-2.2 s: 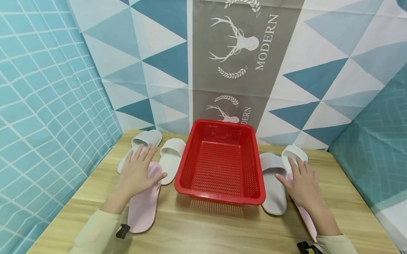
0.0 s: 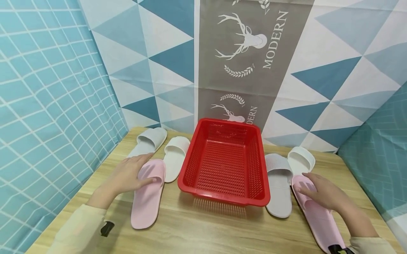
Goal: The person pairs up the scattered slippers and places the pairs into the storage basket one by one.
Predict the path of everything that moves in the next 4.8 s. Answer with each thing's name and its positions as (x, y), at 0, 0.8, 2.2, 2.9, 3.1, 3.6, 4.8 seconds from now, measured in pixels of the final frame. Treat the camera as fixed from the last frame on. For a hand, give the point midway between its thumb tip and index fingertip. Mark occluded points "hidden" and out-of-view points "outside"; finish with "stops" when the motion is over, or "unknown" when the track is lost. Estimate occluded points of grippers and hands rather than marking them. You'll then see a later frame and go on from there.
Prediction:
right hand: (299, 183) (303, 191) (308, 194) (306, 195) (307, 196) (310, 195) (311, 200)

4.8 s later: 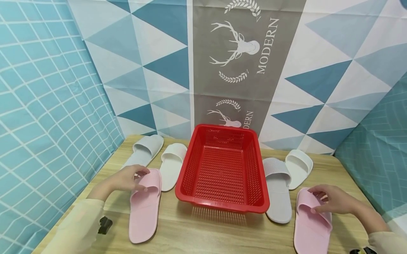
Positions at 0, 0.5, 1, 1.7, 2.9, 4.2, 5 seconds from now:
pink slipper: (146, 205) (147, 205) (144, 202) (145, 196) (146, 204) (152, 203) (156, 201)
pink slipper: (313, 222) (314, 222) (320, 221) (316, 216) (311, 220) (305, 216) (302, 215)
left hand: (143, 183) (141, 185) (134, 181) (131, 178) (130, 184) (132, 184) (134, 182)
right hand: (310, 203) (314, 204) (321, 200) (319, 195) (315, 199) (314, 198) (310, 196)

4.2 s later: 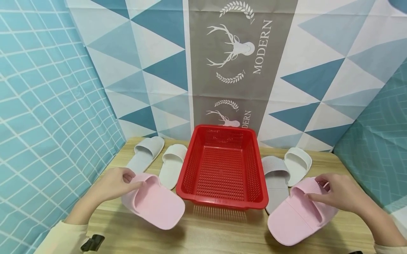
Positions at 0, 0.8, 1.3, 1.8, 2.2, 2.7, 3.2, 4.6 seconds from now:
pink slipper: (153, 201) (157, 199) (161, 197) (164, 192) (165, 183) (168, 174) (171, 174) (181, 176)
pink slipper: (302, 212) (299, 210) (294, 201) (286, 194) (280, 189) (267, 180) (261, 180) (257, 181)
left hand: (134, 183) (136, 181) (138, 179) (141, 177) (141, 174) (140, 166) (147, 166) (160, 164)
right hand: (311, 194) (307, 192) (303, 185) (301, 183) (296, 178) (284, 172) (277, 172) (273, 175)

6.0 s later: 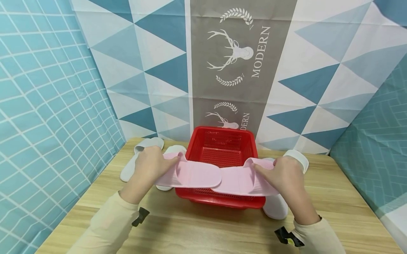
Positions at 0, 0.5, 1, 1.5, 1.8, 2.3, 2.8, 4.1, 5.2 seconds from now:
pink slipper: (184, 174) (188, 174) (192, 174) (194, 175) (196, 175) (201, 175) (202, 175) (211, 178) (215, 177)
pink slipper: (247, 179) (243, 180) (241, 180) (242, 180) (242, 180) (242, 179) (241, 179) (240, 180) (238, 181)
left hand: (167, 161) (170, 162) (173, 162) (175, 162) (178, 163) (184, 164) (185, 164) (194, 166) (200, 168)
right hand: (261, 173) (257, 173) (255, 173) (255, 173) (255, 172) (254, 172) (250, 172) (243, 173) (241, 173)

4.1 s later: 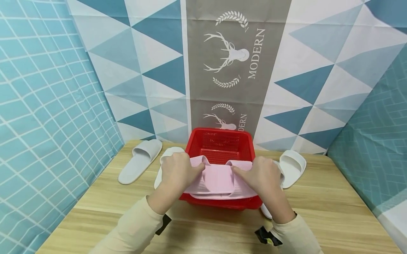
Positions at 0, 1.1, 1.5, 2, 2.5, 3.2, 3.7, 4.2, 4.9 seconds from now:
pink slipper: (208, 179) (211, 178) (212, 178) (212, 178) (212, 177) (214, 172) (217, 165) (216, 166) (214, 162)
pink slipper: (237, 181) (235, 182) (235, 182) (233, 183) (233, 181) (238, 177) (238, 173) (238, 173) (238, 165)
left hand: (191, 167) (197, 169) (198, 169) (199, 171) (198, 171) (197, 165) (185, 156) (189, 163) (190, 162)
right hand: (240, 173) (237, 173) (238, 173) (235, 173) (234, 173) (240, 169) (246, 162) (245, 162) (246, 155)

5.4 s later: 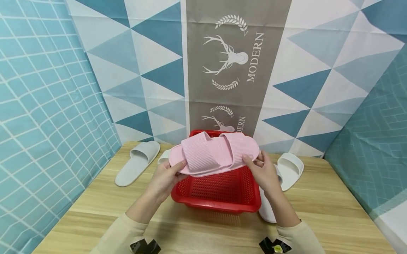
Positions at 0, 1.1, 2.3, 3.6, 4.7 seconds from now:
pink slipper: (207, 155) (213, 153) (231, 164) (218, 158) (202, 168)
pink slipper: (232, 152) (235, 144) (240, 148) (224, 141) (207, 151)
left hand: (181, 160) (191, 161) (173, 161) (175, 170) (175, 170)
right hand: (248, 154) (230, 155) (246, 153) (227, 145) (209, 155)

